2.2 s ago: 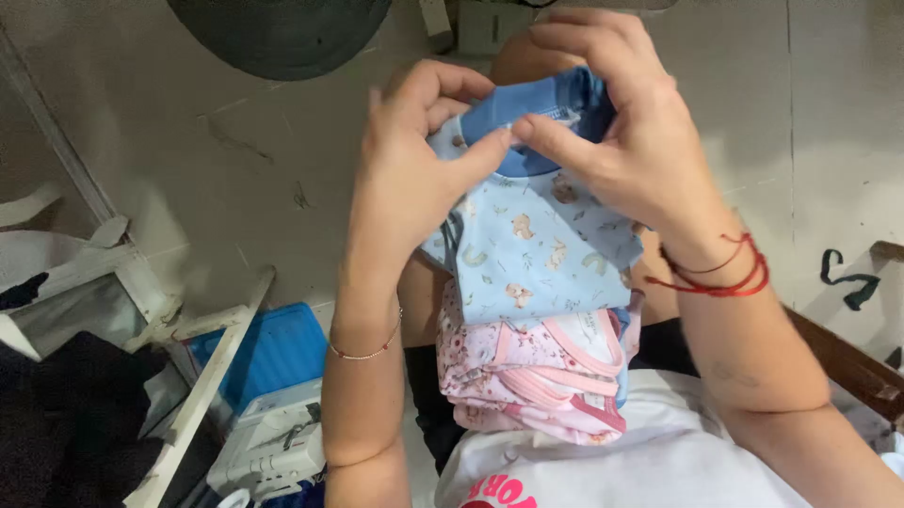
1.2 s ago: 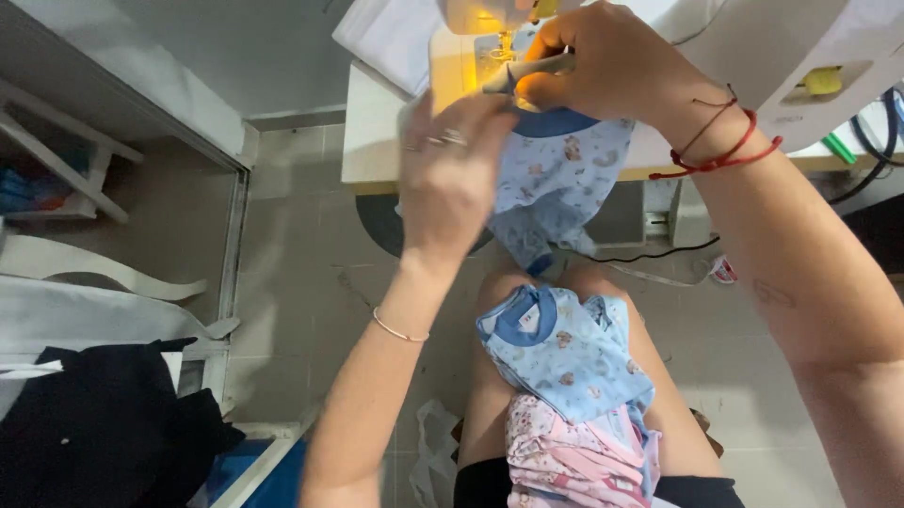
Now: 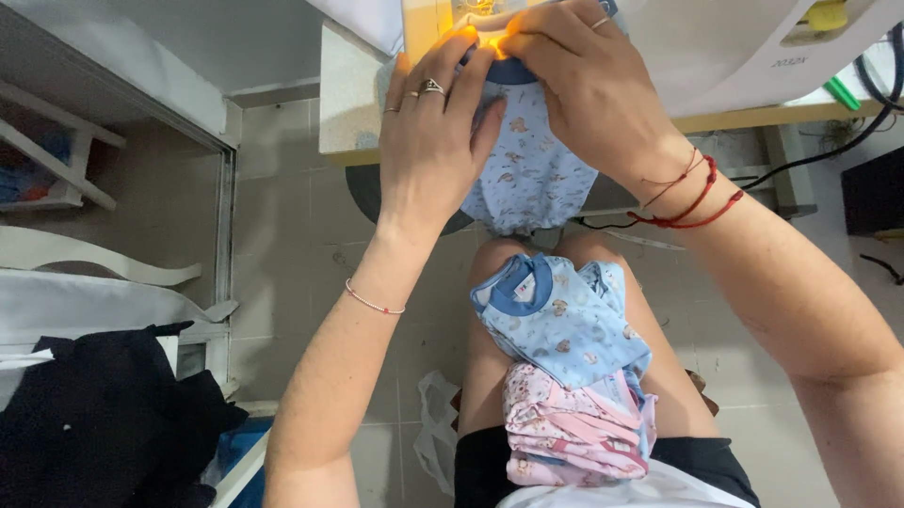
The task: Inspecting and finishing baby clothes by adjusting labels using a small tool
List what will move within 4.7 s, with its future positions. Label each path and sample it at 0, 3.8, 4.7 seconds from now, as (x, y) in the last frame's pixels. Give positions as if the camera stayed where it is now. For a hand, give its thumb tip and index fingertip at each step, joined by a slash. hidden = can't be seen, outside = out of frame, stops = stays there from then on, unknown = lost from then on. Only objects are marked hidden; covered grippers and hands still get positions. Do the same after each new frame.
light blue printed baby bodysuit: (520, 148) (521, 142) (529, 128)
left hand: (502, 98)/(487, 55) (489, 87)/(474, 64) (498, 97)/(473, 79)
right hand: (537, 52)/(503, 44) (583, 46)/(564, 64) (820, 78)/(817, 73)

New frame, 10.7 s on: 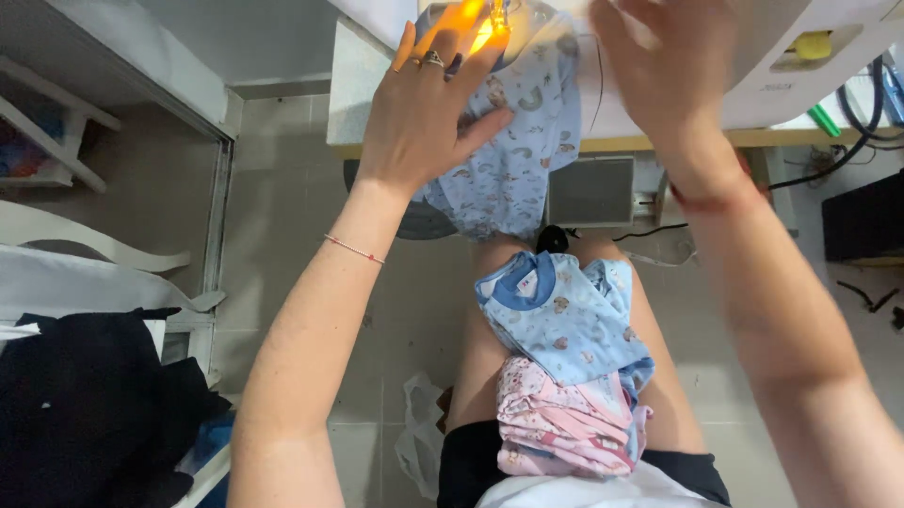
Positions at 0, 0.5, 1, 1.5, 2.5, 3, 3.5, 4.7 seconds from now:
light blue printed baby bodysuit: (501, 138) (507, 125) (508, 138) (515, 131) (527, 143) (498, 144) (569, 236) (542, 276)
small blue thread snips: (890, 93) (890, 93) (890, 93) (890, 93) (890, 93) (890, 93) hidden (575, 279)
left hand: (509, 105)/(499, 45) (514, 136)/(515, 39) (511, 129)/(514, 50) (507, 137)/(521, 67) (497, 79)/(489, 58) (467, 59)/(459, 47) (545, 241)/(536, 237) (551, 292)/(530, 301)
right hand: outside (791, 83)/(814, 37) (786, 92)/(785, 55) (789, 96)/(791, 53) (880, 80)/(877, 44) unknown

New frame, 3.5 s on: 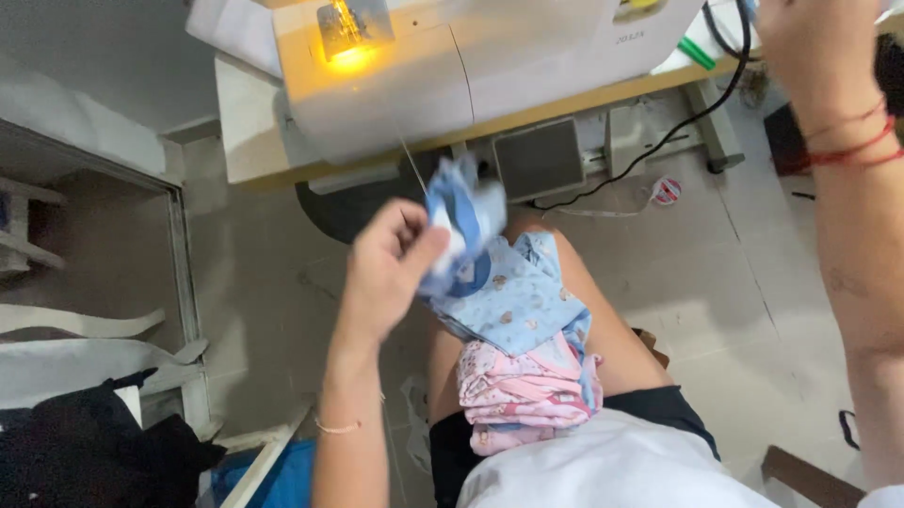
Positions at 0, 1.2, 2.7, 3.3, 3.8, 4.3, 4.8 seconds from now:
light blue printed baby bodysuit: (460, 219) (442, 263) (426, 267) (505, 261) (500, 300) (506, 305) (508, 305)
small blue thread snips: hidden (503, 254) (490, 250) (650, 271) (632, 376) (583, 392) (583, 392)
left hand: (438, 229)/(430, 227) (450, 277)/(438, 290) (408, 286)/(432, 297) (428, 287)/(454, 293) (539, 399)/(526, 388) (552, 416)/(529, 412) (543, 400)/(532, 397)

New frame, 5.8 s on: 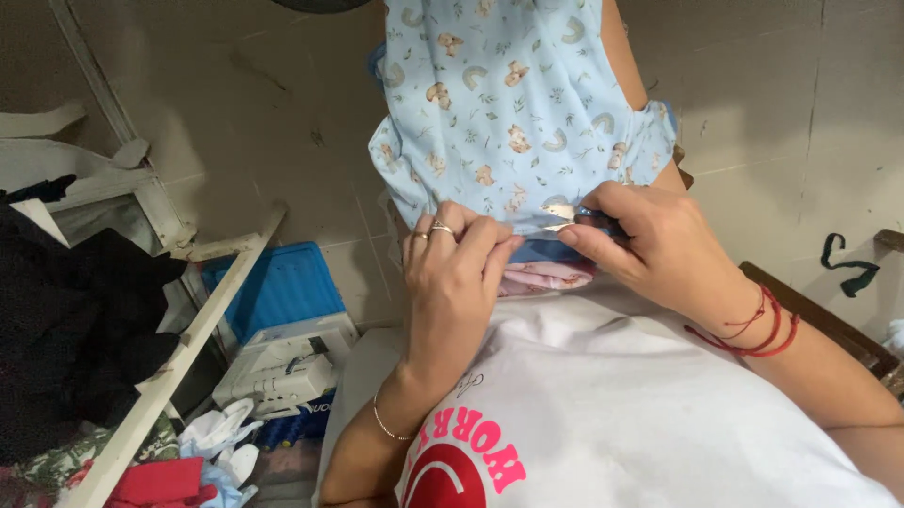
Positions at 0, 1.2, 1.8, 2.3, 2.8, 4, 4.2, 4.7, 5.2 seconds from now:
light blue printed baby bodysuit: (511, 116) (512, 122) (513, 123) (496, 89) stops
small blue thread snips: (579, 219) (523, 231) (578, 219) (613, 152) (583, 152) (627, 139) (641, 149) (650, 169) (647, 141)
left hand: (518, 237)/(502, 237) (486, 244)/(477, 242) (509, 256)/(489, 244) (496, 155)/(474, 156) (504, 128)/(494, 139) (524, 131)/(519, 141) (531, 143)/(521, 155) (531, 135)/(523, 151) (528, 144)/(517, 155)
right hand: (571, 232)/(604, 229) (514, 244)/(567, 236) (561, 261)/(586, 215) (590, 164)/(598, 169) (584, 169)/(607, 147) (593, 161)/(589, 153) (603, 177)/(593, 163) (605, 192)/(602, 179) (615, 185)/(643, 131)

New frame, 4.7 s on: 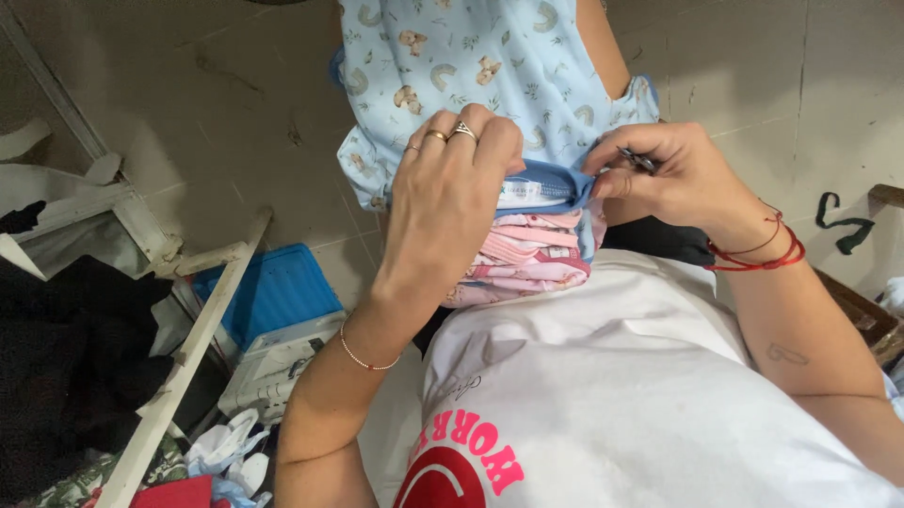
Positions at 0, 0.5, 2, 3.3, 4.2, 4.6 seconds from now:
light blue printed baby bodysuit: (477, 78) (478, 75) (480, 69) (704, 0) outside outside
small blue thread snips: (638, 159) (633, 134) (539, 194) hidden hidden hidden
light blue printed baby bodysuit: hidden hidden hidden (598, 145) (523, 85) (494, 80)
left hand: (509, 139)/(501, 159) (507, 147)/(495, 161) (487, 158)/(482, 166) unknown
right hand: (593, 187)/(589, 173) (602, 182)/(629, 122) (531, 204)/(572, 212) (745, 54)/outside (523, 24)/(526, 8) (546, 33)/(560, 30)

